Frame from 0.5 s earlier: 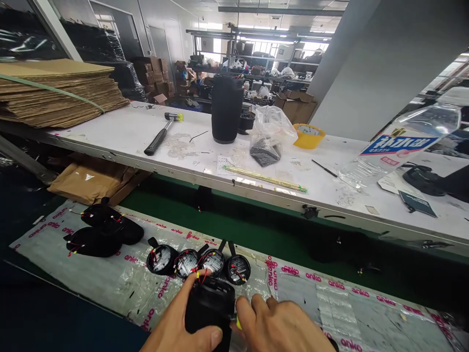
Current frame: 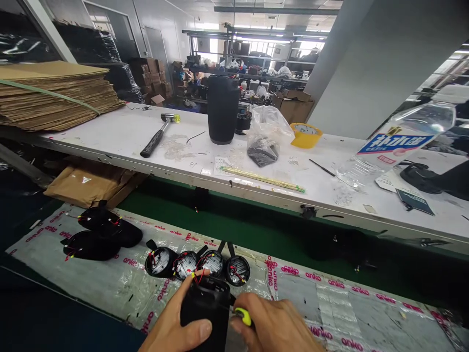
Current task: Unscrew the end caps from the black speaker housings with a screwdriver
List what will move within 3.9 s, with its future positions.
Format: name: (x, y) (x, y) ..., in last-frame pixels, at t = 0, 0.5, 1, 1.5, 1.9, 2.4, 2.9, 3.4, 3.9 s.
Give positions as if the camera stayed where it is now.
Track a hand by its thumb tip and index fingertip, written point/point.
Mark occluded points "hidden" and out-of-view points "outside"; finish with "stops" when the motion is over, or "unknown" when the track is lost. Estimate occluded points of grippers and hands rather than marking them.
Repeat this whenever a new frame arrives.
left hand: (207, 319)/(208, 271) (214, 323)/(213, 272) (217, 329)/(211, 273) (218, 330)/(210, 276) (213, 325)/(211, 274) (216, 324)/(212, 273) (214, 330)/(207, 277) (213, 320)/(211, 275) (216, 321)/(210, 275)
right hand: (234, 316)/(237, 310) (231, 323)/(239, 317) (233, 325)/(240, 323) (234, 324)/(239, 323) (236, 322)/(239, 317) (236, 318)/(241, 318) (236, 322)/(240, 324) (234, 320)/(235, 316) (235, 318)/(238, 319)

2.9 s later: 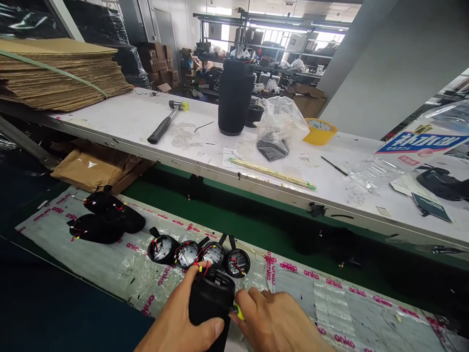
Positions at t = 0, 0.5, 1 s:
left hand: (216, 316)/(210, 266) (217, 307)/(214, 264) (219, 309)/(213, 264)
right hand: (236, 311)/(241, 313) (234, 309)/(236, 305) (235, 307)/(239, 309)

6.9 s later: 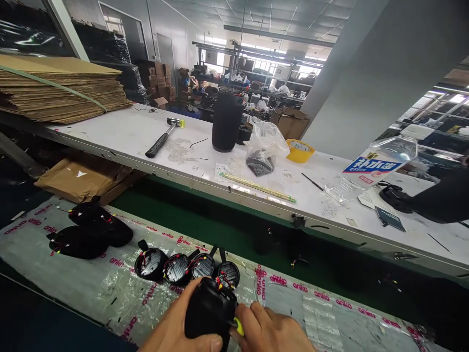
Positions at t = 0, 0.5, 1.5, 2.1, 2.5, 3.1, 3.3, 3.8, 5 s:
yellow and black screwdriver: hidden hidden (238, 327) (245, 311) (235, 317) (236, 323) (236, 325) (235, 321) hidden
left hand: (214, 339)/(214, 280) (216, 340)/(214, 284) (212, 343)/(210, 287) (220, 326)/(211, 283) (212, 308)/(207, 278) (217, 323)/(209, 282) (215, 326)/(207, 282) (220, 324)/(210, 280) (214, 333)/(206, 280)

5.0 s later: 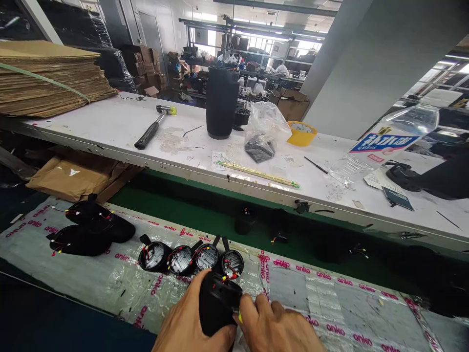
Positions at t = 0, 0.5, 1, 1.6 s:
yellow and black screwdriver: hidden (249, 314) (257, 298) (241, 309)
left hand: (220, 322)/(209, 271) (219, 317)/(207, 266) (204, 291)/(219, 268) (216, 309)/(214, 268)

